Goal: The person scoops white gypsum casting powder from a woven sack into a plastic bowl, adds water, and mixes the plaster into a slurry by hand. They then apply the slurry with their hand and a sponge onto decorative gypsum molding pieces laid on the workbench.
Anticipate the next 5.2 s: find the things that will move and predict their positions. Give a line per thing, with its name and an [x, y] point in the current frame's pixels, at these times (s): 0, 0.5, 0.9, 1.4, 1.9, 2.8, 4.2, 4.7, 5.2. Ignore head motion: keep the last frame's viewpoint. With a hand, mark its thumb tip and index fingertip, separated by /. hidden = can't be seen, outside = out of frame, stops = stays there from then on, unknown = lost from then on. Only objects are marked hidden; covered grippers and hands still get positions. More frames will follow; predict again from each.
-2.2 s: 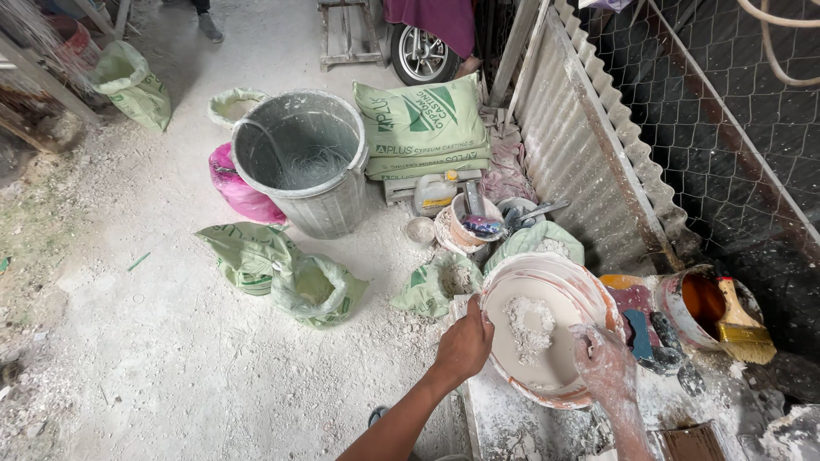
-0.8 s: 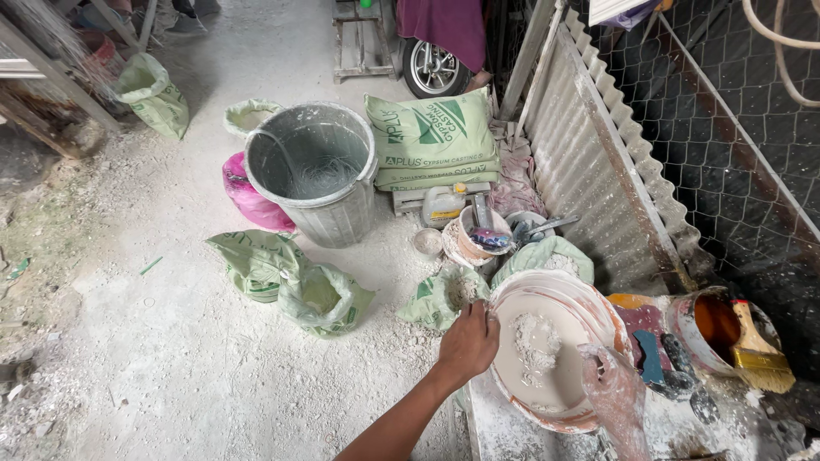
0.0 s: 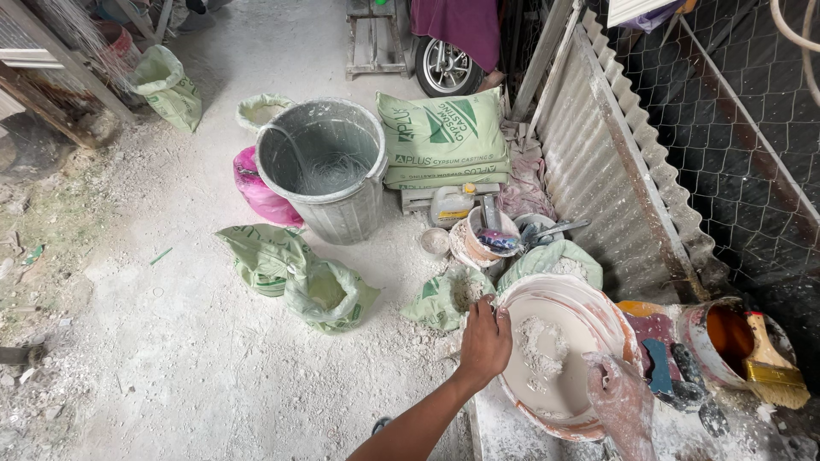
left hand: [503, 310]/[491, 296] [503, 307]/[492, 295] [502, 308]/[492, 296] [495, 307]/[488, 295] [490, 302]/[484, 291] [490, 300]/[487, 293] [502, 313]/[499, 304] stops
right hand: [596, 370]/[592, 360] [595, 368]/[592, 356] [595, 368]/[594, 356] [594, 362]/[591, 351] [587, 358]/[587, 347] [589, 357]/[585, 347] [584, 359]/[584, 350] [583, 364]/[585, 361] [572, 350]/[574, 336]

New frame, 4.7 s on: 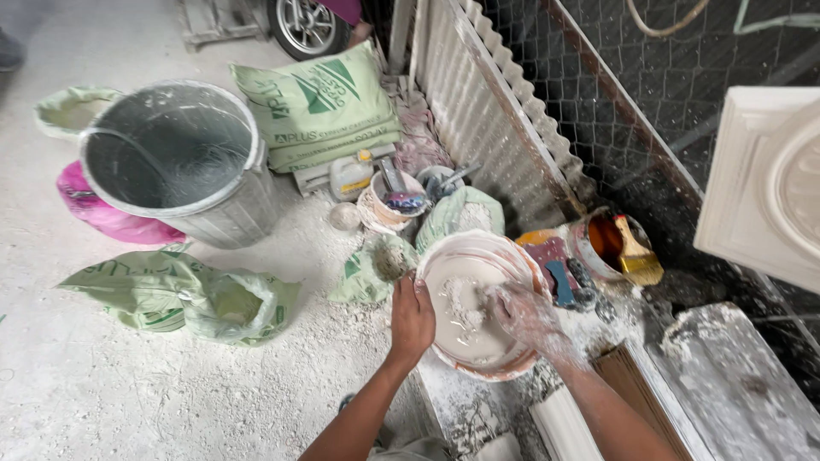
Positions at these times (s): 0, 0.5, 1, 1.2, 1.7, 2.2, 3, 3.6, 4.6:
right hand: [498, 300]/[499, 297] [487, 291]/[485, 278] [480, 277]/[484, 279] [476, 284]/[480, 283] [477, 318]/[474, 299] [479, 329]/[480, 328] [456, 308]/[456, 299] [453, 334]/[462, 312] [468, 303]/[471, 298]

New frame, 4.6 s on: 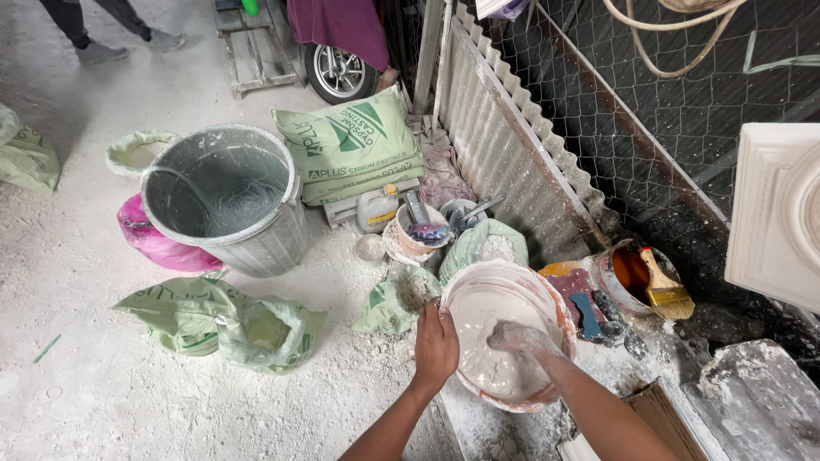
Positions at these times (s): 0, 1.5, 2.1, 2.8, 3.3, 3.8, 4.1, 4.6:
right hand: [494, 336]/[496, 330] [467, 334]/[477, 320] [491, 349]/[491, 348] [486, 333]/[490, 329] [474, 345]/[477, 344] [466, 334]/[467, 332] stops

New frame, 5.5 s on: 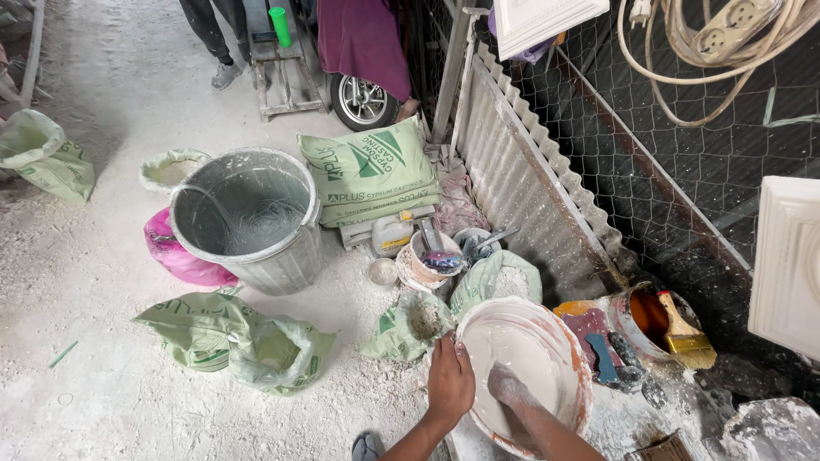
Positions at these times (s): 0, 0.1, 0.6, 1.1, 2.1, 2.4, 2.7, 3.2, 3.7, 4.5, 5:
orange plastic mixing bucket coated in white plaster: [523, 375] [524, 377] [524, 378] [524, 376] [523, 378] [523, 379] [523, 381] [523, 383] [523, 387] stops
left hand: [459, 345]/[453, 332] [460, 346]/[454, 333] [461, 347]/[455, 332] [460, 346]/[454, 333] [460, 349]/[453, 336] [461, 350]/[454, 334] [461, 353]/[455, 335] [462, 357]/[453, 344] [462, 361]/[458, 349] [466, 367]/[459, 352] [472, 371]/[461, 353]
right hand: [480, 379]/[483, 380] [482, 384]/[486, 385] [480, 355]/[483, 355] [487, 373]/[491, 370] [501, 380]/[504, 376] [502, 376]/[505, 371] [484, 387]/[487, 381] [505, 375]/[507, 369] [492, 407]/[493, 399] [504, 423]/[506, 416] [483, 413]/[487, 405]

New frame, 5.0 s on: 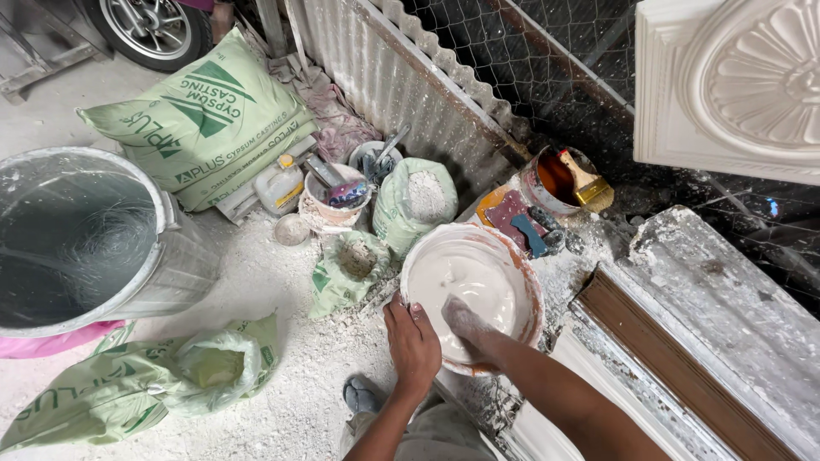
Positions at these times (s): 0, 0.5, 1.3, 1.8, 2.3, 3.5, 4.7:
right hand: [436, 317]/[436, 308] [446, 284]/[445, 273] [463, 321]/[469, 314] [458, 312]/[468, 304] [458, 334]/[460, 324] [463, 313]/[463, 303] [451, 324]/[447, 316]

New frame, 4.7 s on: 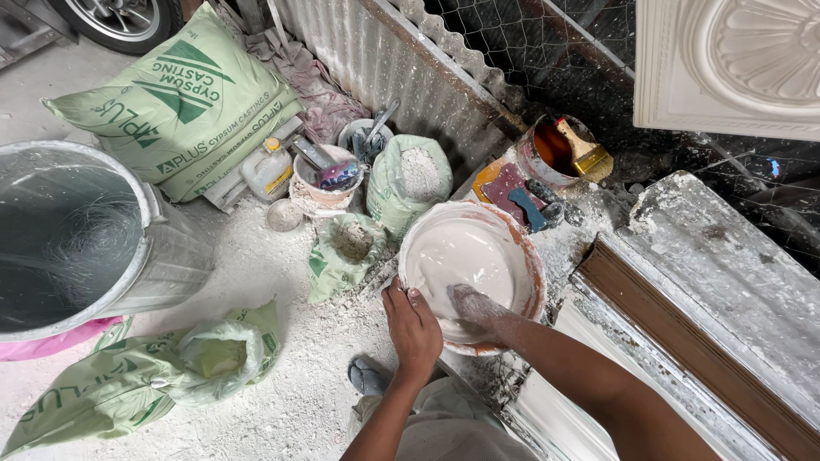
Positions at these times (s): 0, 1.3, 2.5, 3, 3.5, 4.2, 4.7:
right hand: [451, 301]/[446, 294] [467, 307]/[470, 301] [473, 302]/[474, 287] [458, 280]/[457, 269] [442, 317]/[435, 304] [470, 323]/[457, 298] [441, 306]/[437, 288]

